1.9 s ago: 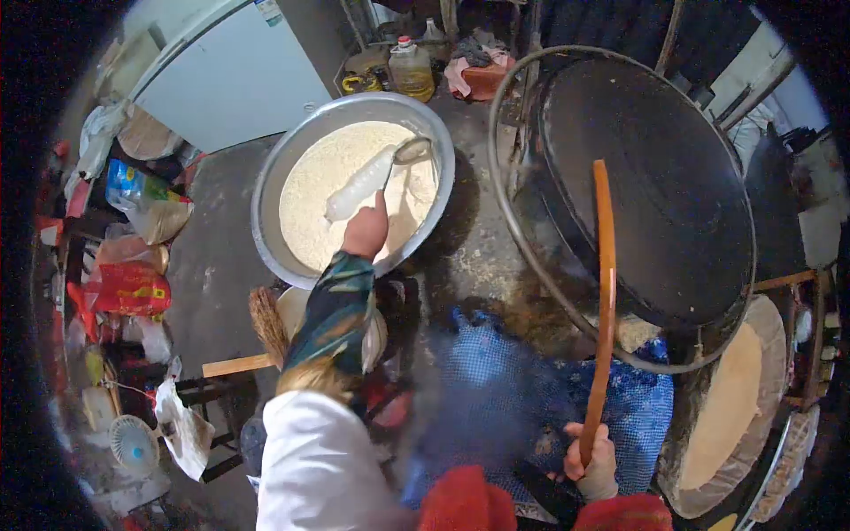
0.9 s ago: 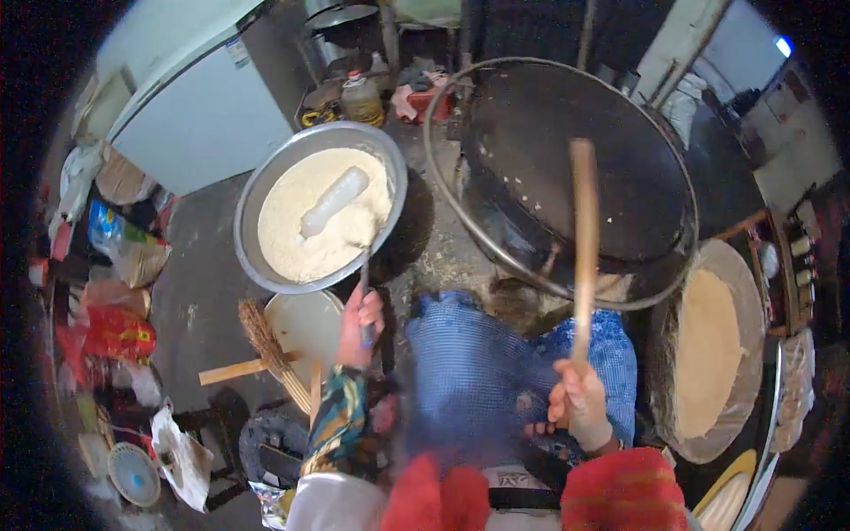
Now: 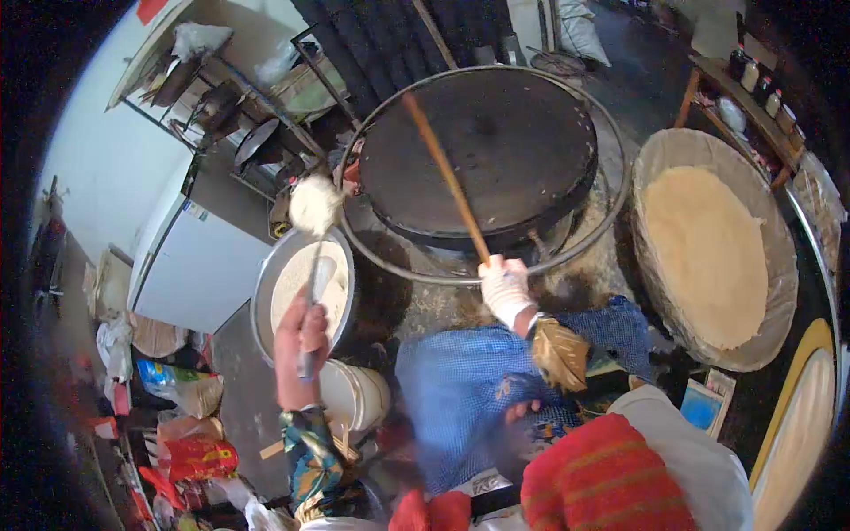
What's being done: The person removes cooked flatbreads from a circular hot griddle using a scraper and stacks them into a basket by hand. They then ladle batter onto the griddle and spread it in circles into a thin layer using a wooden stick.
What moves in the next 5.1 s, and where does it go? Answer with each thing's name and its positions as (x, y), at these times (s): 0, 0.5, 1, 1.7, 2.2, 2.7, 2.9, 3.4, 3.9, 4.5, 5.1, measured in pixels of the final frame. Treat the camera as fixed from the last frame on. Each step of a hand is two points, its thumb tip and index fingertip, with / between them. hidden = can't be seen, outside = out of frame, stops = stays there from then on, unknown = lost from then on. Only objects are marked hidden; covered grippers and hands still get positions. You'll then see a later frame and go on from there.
metal ladle with blue handle: (313, 272) (487, 204) (388, 191) (327, 365) stops
long wooden spreading stick: (454, 189) (563, 143) (601, 147) (490, 211) (482, 211) (506, 196) (521, 179) (529, 172) (511, 181) (521, 175) (532, 174)
left hand: (302, 302)/(306, 284) (442, 262)/(458, 235) (412, 281)/(397, 253) (375, 334)/(364, 319) (507, 300)/(498, 274) (514, 298)/(502, 275) (526, 301)/(515, 276) (514, 301)/(504, 283) (493, 302)/(476, 284) (495, 298)/(479, 277) (464, 296)/(451, 277)
right hand: (495, 256)/(495, 259) (578, 214)/(582, 216) (595, 200)/(589, 196) (546, 256)/(554, 253) (546, 245)/(558, 245) (558, 229)/(569, 231) (568, 221)/(578, 223) (579, 217)/(591, 218) (572, 229)/(583, 228) (575, 221)/(587, 222) (583, 222)/(593, 225)

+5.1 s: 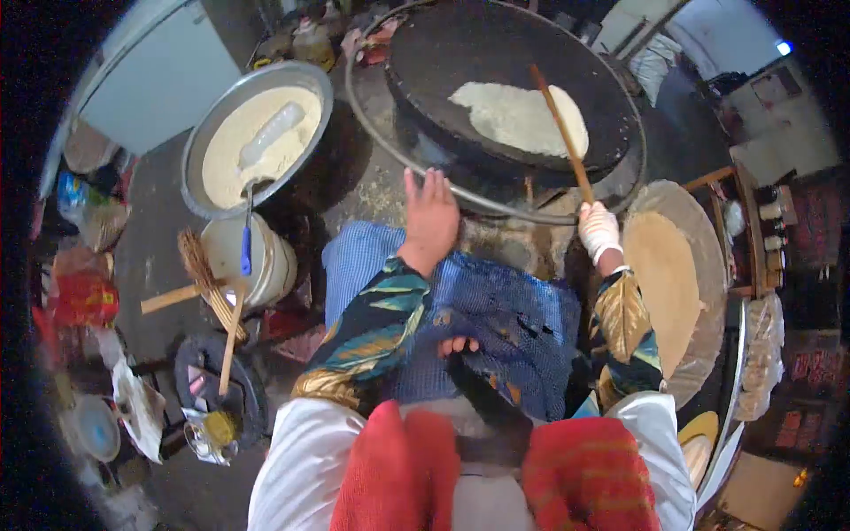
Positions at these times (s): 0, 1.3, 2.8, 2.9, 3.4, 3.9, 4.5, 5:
long wooden spreading stick: (564, 137) (582, 131) (577, 133) (566, 123) (582, 141) (583, 148) (591, 148) (574, 139)
round black rotating griddle with metal ring: (509, 82) (513, 78) (506, 81) (503, 81) (511, 79) (553, 89) (543, 91) (529, 91)
left hand: (447, 205)/(443, 179) (479, 229)/(476, 202) (456, 216)/(451, 186) (449, 207)/(444, 181) (418, 190)/(412, 164) (475, 235)/(476, 200) (448, 213)/(443, 184) (468, 220)/(467, 193)
right hand: (584, 204)/(590, 213) (598, 201)/(605, 208) (598, 199)/(605, 202) (591, 193)/(600, 197) (598, 205)/(600, 212) (603, 215)/(603, 219) (610, 214)/(615, 220) (606, 217)/(607, 224)

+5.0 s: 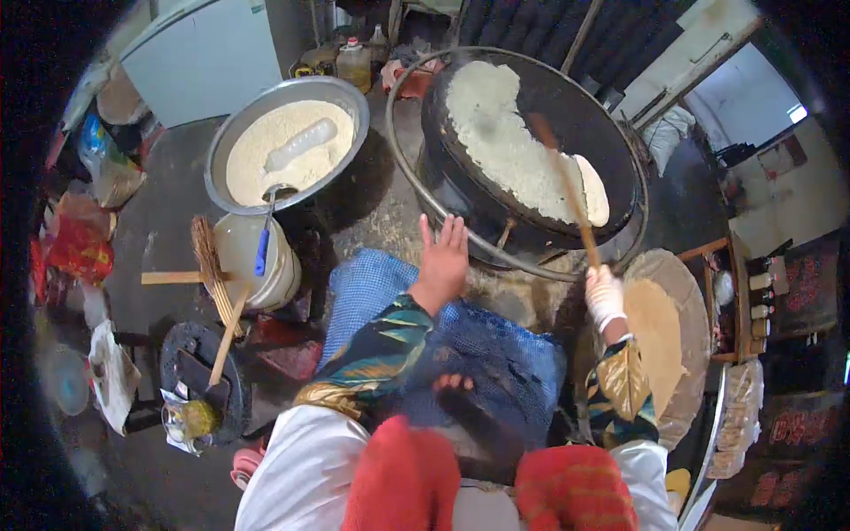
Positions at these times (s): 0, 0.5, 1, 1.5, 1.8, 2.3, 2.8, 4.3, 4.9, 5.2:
long wooden spreading stick: (571, 194) (594, 200) (578, 205) (584, 193) (573, 191) (591, 200) (576, 198) (572, 206) (579, 205) (582, 206)
round black rotating griddle with metal ring: (534, 143) (528, 148) (528, 146) (527, 149) (532, 148) (533, 145) (538, 147) (528, 160) stops
left hand: (459, 254)/(462, 229) (439, 230)/(439, 208) (482, 251)/(485, 225) (464, 250)/(467, 227) (448, 236)/(450, 215) (487, 270)/(489, 246) (462, 255)/(465, 232) (435, 227)/(440, 203) (488, 269)/(493, 244) (484, 269)/(487, 244)
right hand: (592, 270)/(592, 277) (604, 262)/(610, 267) (592, 274)/(600, 276) (593, 259)/(600, 264) (585, 261)/(592, 267) (599, 265)/(606, 271) (592, 267)/(599, 273) (584, 272)/(592, 276) (589, 273)/(595, 280) (593, 272)/(599, 278)

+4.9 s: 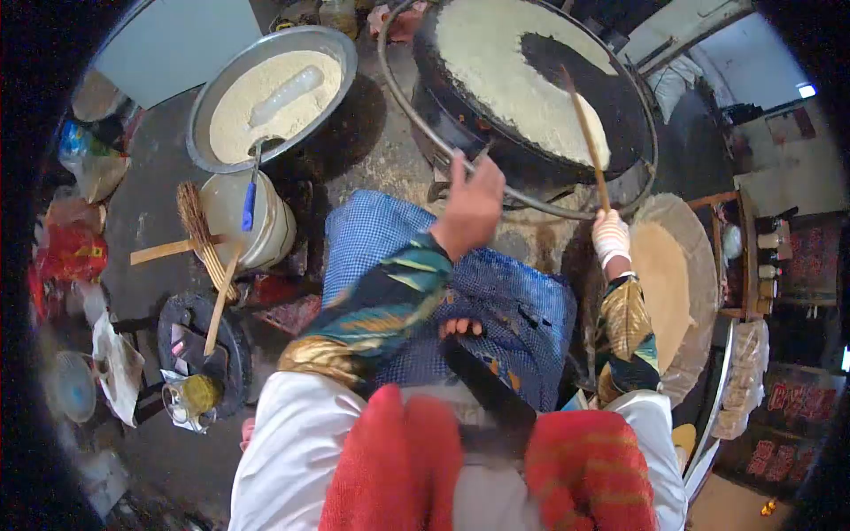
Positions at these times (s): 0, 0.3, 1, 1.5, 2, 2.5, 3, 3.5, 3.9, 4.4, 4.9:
long wooden spreading stick: (588, 138) (591, 140) (592, 130) (594, 142) (557, 130) (595, 133) (601, 143) (593, 143) (603, 144) (550, 126) (598, 142)
left hand: (493, 202)/(497, 175) (489, 201)/(491, 175) (450, 182)/(454, 155) (490, 197)/(493, 171) (456, 177)/(457, 153) (441, 156)/(440, 133) (476, 192)/(480, 163) (451, 176)/(454, 150) (473, 197)/(477, 168) (438, 164)/(439, 140) (506, 210)/(509, 190)
right hand: (600, 211)/(606, 218) (604, 209)/(610, 217) (601, 198)/(607, 205) (605, 205)/(612, 212) (587, 205)/(595, 211) (604, 195)/(610, 204) (610, 207)/(615, 216) (598, 209)/(604, 214) (611, 206)/(614, 216) (584, 204)/(590, 212) (605, 199)/(608, 210)

